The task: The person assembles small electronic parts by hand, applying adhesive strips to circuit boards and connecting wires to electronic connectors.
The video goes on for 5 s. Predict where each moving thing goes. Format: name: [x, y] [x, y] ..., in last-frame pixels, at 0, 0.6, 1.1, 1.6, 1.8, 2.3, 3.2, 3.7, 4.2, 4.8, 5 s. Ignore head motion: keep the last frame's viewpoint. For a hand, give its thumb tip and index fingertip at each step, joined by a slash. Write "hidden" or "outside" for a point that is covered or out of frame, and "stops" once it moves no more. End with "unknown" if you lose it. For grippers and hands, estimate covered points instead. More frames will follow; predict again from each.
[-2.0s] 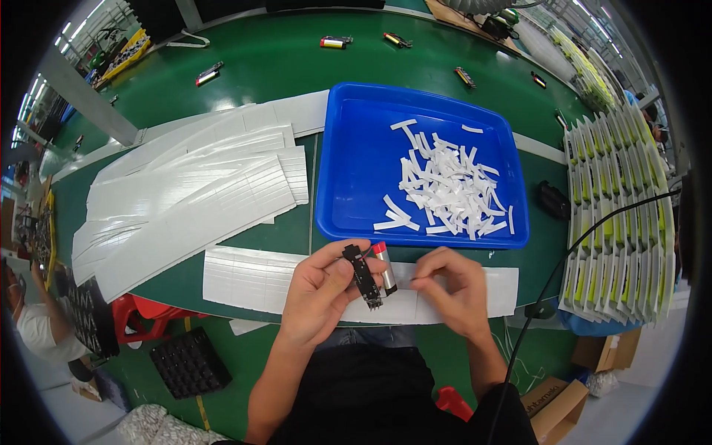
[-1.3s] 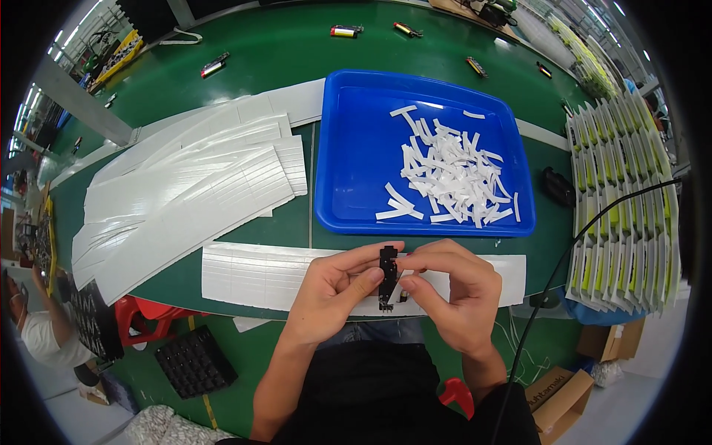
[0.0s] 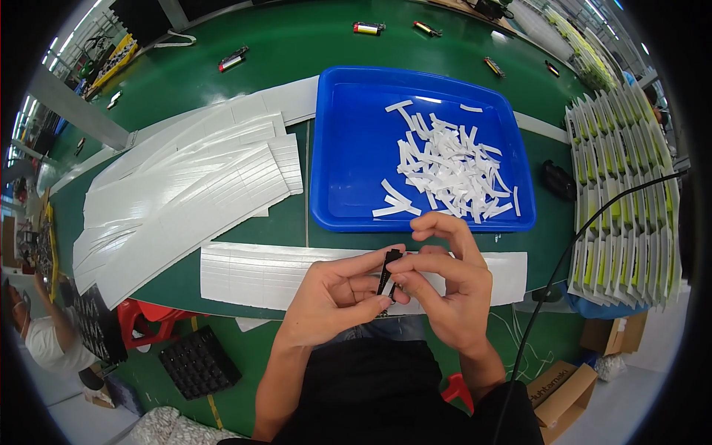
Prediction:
black circuit board with red-capped battery: [389, 274] [390, 285] [384, 282] [389, 288] [392, 290] [391, 292] [389, 294] [394, 298] [386, 289] [394, 292] [394, 292]
left hand: [386, 302]/[397, 245] [386, 297]/[399, 257] [385, 300]/[391, 248] [389, 307]/[396, 258] [391, 313]/[399, 263] [389, 317]/[401, 270] [388, 317]/[397, 267] [388, 324]/[401, 278] [385, 314]/[395, 265] [388, 315]/[401, 270] [389, 315]/[400, 269]
right hand: [401, 274]/[396, 261] [391, 276]/[386, 243] [393, 278]/[397, 258] [398, 284]/[405, 268] [399, 290]/[404, 276] [401, 291]/[407, 277] [403, 292]/[411, 279] [405, 293]/[411, 285] [405, 289]/[417, 283] [400, 291]/[408, 283] [401, 290]/[409, 282]

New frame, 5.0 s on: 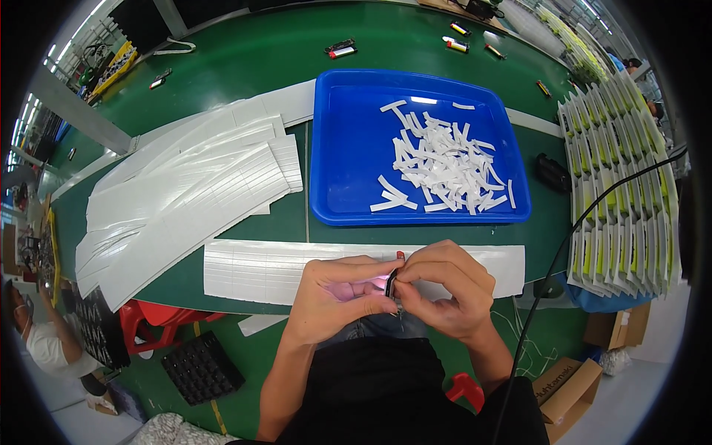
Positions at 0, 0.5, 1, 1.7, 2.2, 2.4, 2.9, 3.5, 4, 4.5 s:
black circuit board with red-capped battery: [393, 284] [399, 285] [394, 286] [397, 286] [395, 268] [397, 267] [390, 257] [371, 274] [379, 279] [366, 294]
left hand: [389, 307]/[398, 261] [393, 311]/[404, 265] [390, 314]/[400, 264] [394, 311]/[403, 264] [403, 293]/[396, 244] [406, 290]/[394, 247] [396, 283]/[385, 240] [356, 285]/[363, 249] [363, 302]/[360, 262] [363, 312]/[350, 277]
right hand: [400, 281]/[406, 272] [405, 282]/[415, 277] [402, 283]/[410, 275] [404, 277]/[414, 272] [462, 228]/[471, 222] [462, 210]/[461, 202] [427, 265]/[430, 255] [431, 247]/[415, 238] [412, 283]/[396, 268] [382, 318]/[386, 287]

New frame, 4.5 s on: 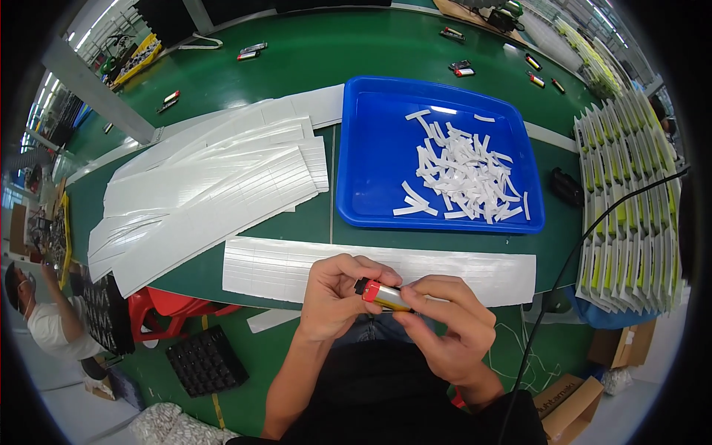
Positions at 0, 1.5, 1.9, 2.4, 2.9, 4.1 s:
black circuit board with red-capped battery: [384, 295] [372, 289] [402, 278] [488, 56] stops
black circuit board with red-capped battery: [461, 69] [461, 69] [461, 69] [494, 77] [506, 80] [432, 266]
left hand: [381, 312]/[371, 277] [350, 302]/[344, 260] [390, 281]/[384, 257] [398, 276]/[400, 249] [399, 281]/[403, 258] [404, 279]/[400, 253]
right hand: [399, 318]/[406, 286] [381, 310]/[390, 271] [402, 287]/[409, 264] [495, 72]/[487, 70] [499, 88]/[508, 86] [416, 291]/[418, 269]

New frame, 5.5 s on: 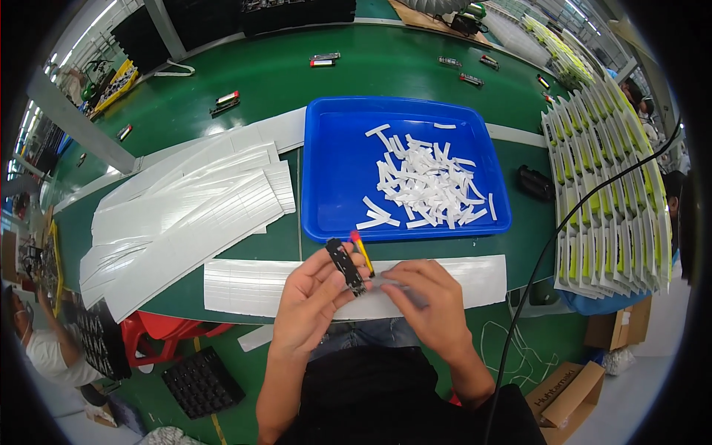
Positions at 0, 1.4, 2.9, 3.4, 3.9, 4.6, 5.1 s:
black circuit board with red-capped battery: [350, 261] [355, 263] [360, 272] [362, 269] [363, 268] [364, 281] [364, 275]
white adhesive strip: [384, 283] [412, 278] [364, 279] stops
left hand: [341, 274]/[348, 245] [347, 270]/[357, 247] [355, 279]/[367, 253] [363, 292]/[370, 254] [363, 290]/[368, 253] [364, 298]/[372, 267] [364, 301]/[370, 264]
right hand: [389, 287]/[390, 272] [412, 276]/[416, 269] [370, 270]/[366, 253] [372, 271]/[366, 255] [369, 270]/[365, 255] [371, 272]/[369, 267] [376, 277]/[376, 258]

